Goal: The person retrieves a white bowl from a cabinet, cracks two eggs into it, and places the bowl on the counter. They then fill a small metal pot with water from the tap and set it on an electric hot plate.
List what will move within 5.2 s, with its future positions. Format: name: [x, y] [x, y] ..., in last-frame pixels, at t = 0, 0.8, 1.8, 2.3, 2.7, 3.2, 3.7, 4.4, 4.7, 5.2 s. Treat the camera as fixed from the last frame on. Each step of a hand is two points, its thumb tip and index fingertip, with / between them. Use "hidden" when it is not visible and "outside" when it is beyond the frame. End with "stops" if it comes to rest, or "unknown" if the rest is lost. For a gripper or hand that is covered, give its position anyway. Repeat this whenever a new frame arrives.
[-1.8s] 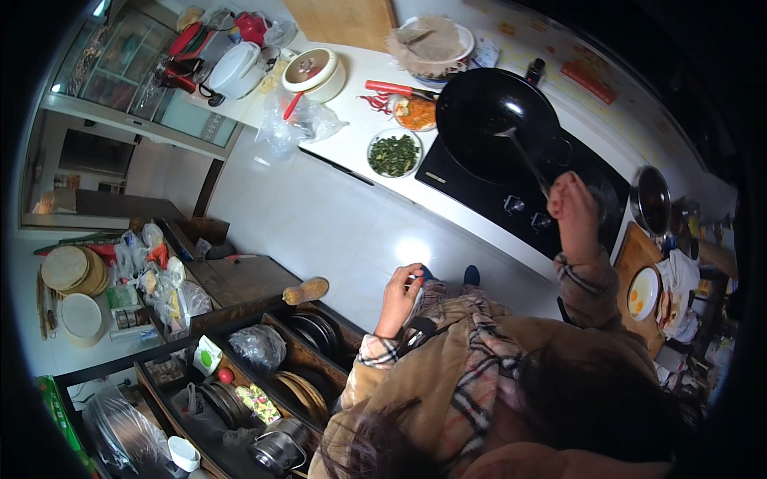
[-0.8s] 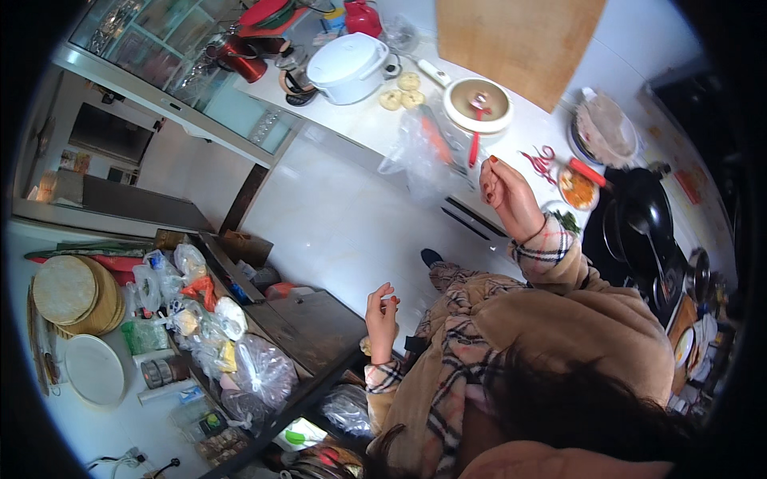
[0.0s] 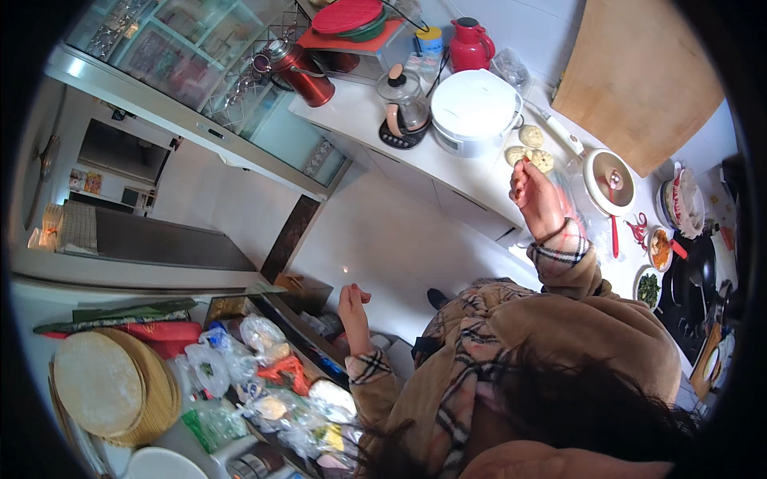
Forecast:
glass electric kettle: [404, 107] [404, 107] [404, 107] [404, 107] [400, 117] [401, 115] [384, 96] [390, 92] [392, 98] [393, 99]
kettle lid with peach knob: [398, 81] [398, 81] [398, 81] [398, 81] [398, 81] [398, 81] [391, 91] [392, 85] [450, 93] [471, 105]
red metal thermos: [301, 74] [301, 74] [300, 75] [289, 84] [290, 86] [290, 87] [288, 79] stops
left hand: [356, 287]/[362, 292] [285, 117]/[292, 115] [268, 85]/[274, 84] [255, 89]/[258, 89] [260, 90]/[261, 94] [257, 92]/[261, 89] [312, 119]/[319, 116] [373, 114]/[370, 108] [373, 115]/[373, 107] [383, 105]/[387, 109]
right hand: [525, 162]/[518, 170] [465, 71]/[459, 75] [421, 109]/[412, 108] [409, 129]/[409, 129] [405, 156]/[412, 148] [371, 138]/[381, 133] [384, 94]/[393, 80] [393, 83]/[397, 83] [450, 88]/[456, 89] [470, 98]/[484, 100]

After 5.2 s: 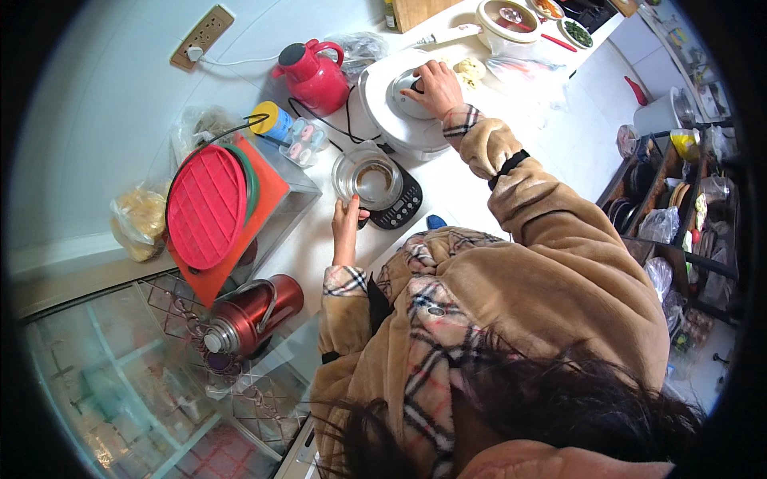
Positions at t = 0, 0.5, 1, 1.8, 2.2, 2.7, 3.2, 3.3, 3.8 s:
glass electric kettle: [369, 180] [375, 201] [551, 224] [664, 162] [686, 120] [696, 98] [685, 59] [682, 55] [684, 44]
left hand: [354, 197]/[351, 197] [357, 227]/[347, 206] [504, 227]/[495, 200] [642, 156]/[636, 145] [665, 115]/[663, 109] [679, 92]/[675, 90] [668, 53]/[665, 51] [668, 47]/[664, 44] [673, 35]/[670, 33]
right hand: [406, 89]/[419, 74] [517, 163]/[527, 156] [578, 208]/[576, 206] [666, 171]/[665, 176] [686, 141]/[686, 145] [697, 113]/[697, 117] [686, 68]/[685, 70] [686, 63]/[685, 64] [698, 71]/[697, 70]

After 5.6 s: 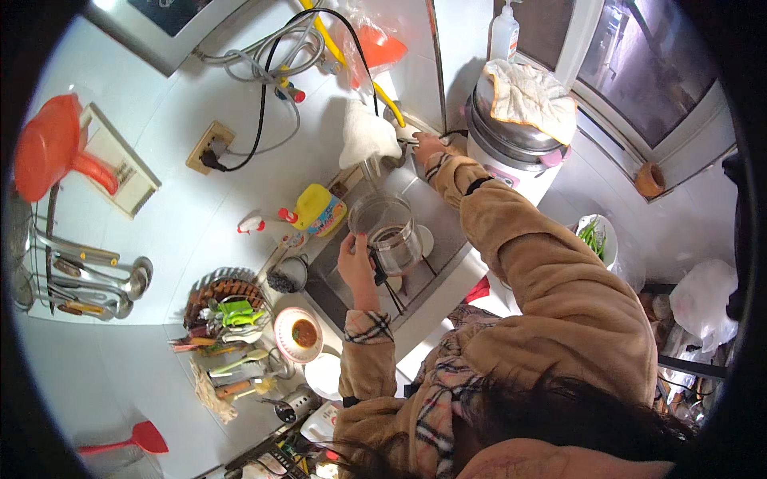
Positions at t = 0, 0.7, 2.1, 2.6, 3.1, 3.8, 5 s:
glass electric kettle: [386, 232] [378, 214] [382, 209] [384, 210] [384, 208] stops
metal faucet handle: [410, 141] [398, 150] [398, 159] [395, 159] [396, 159] [394, 158] [406, 165]
left hand: [360, 235]/[357, 232] [343, 215]/[346, 213] [343, 216]/[347, 216] [344, 217]/[348, 213] [346, 218]/[348, 212] [345, 218]/[348, 215] [354, 219]/[354, 212]
right hand: [415, 146]/[415, 136] [404, 159]/[401, 146] [397, 157]/[405, 173] [399, 160]/[403, 168] [401, 156]/[406, 174] [403, 151]/[404, 177] [404, 158]/[410, 174]

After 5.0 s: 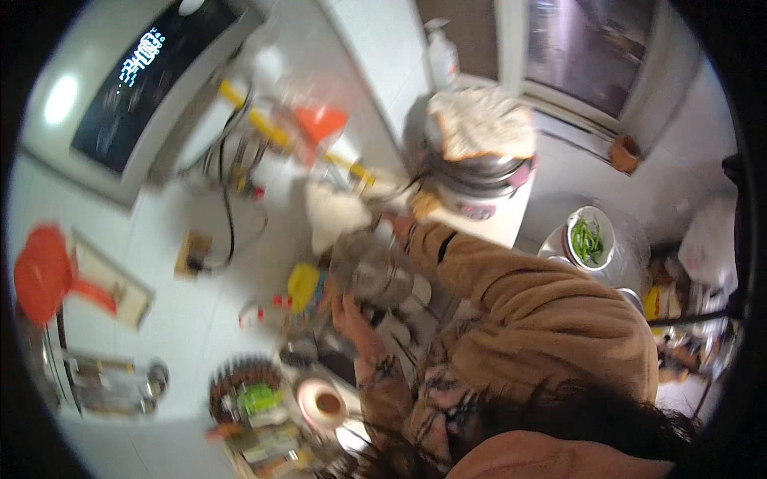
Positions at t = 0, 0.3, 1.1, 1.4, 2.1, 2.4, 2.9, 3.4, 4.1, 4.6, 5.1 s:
right hand: [382, 214]/[391, 228] [398, 229]/[385, 205] [396, 229]/[382, 205] [392, 229]/[383, 207] [378, 222]/[389, 229] [373, 220]/[385, 227] [378, 224]/[381, 220] [385, 225]/[388, 214] [397, 230]/[382, 205] stops

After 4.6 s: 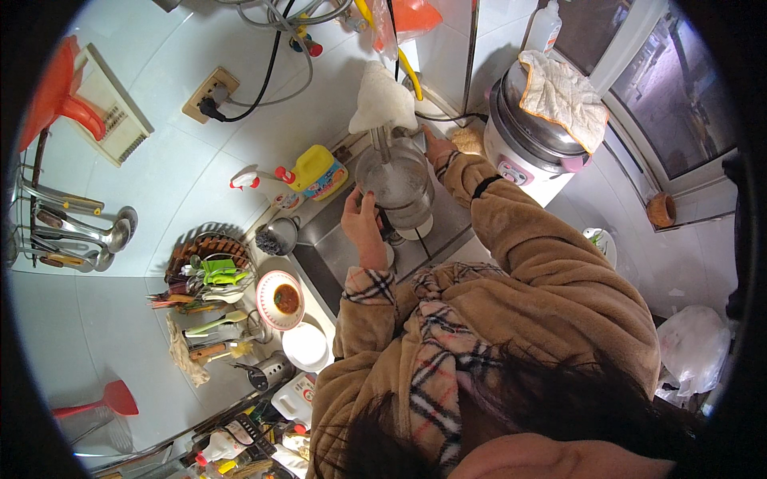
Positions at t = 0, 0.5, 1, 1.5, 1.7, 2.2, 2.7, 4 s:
glass electric kettle: [394, 183] [396, 183] [397, 185] [397, 186] [396, 187] [396, 187] [396, 189] [397, 232]
left hand: [369, 193]/[365, 187] [369, 193]/[366, 187] [371, 195]/[367, 189] [369, 196]/[368, 191] [369, 196]/[367, 190] [371, 198]/[366, 190] [370, 198]/[366, 191] [377, 249]/[367, 239]
right hand: [425, 154]/[423, 124] [426, 155]/[423, 124] [426, 154]/[424, 123] [426, 153]/[423, 124] [425, 153]/[423, 122] [415, 124]/[415, 128] [425, 110]/[426, 119] [414, 171]/[424, 186]

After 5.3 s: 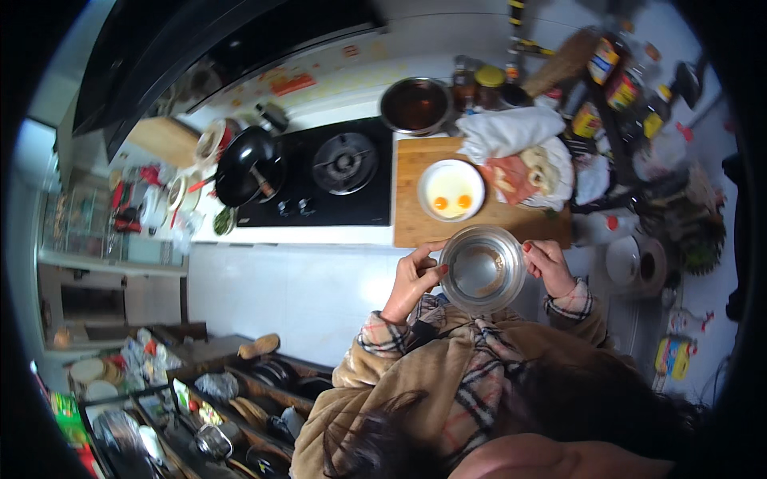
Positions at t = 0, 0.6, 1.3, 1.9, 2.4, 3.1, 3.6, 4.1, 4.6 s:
glass electric kettle: [482, 268] [298, 274] [196, 277] [156, 282] [139, 279] [134, 250] [136, 227] [146, 216] [147, 215]
left hand: [445, 268]/[448, 246] [268, 288]/[273, 270] [187, 289]/[189, 280] [153, 293]/[154, 288] [137, 287]/[139, 283] [128, 257]/[130, 254] [133, 231]/[134, 227] [142, 218]/[143, 214] [143, 217]/[146, 213]
right hand: [526, 245]/[527, 266] [319, 234]/[337, 253] [198, 250]/[207, 259] [153, 262]/[160, 266] [137, 263]/[143, 266] [131, 233]/[132, 239] stops

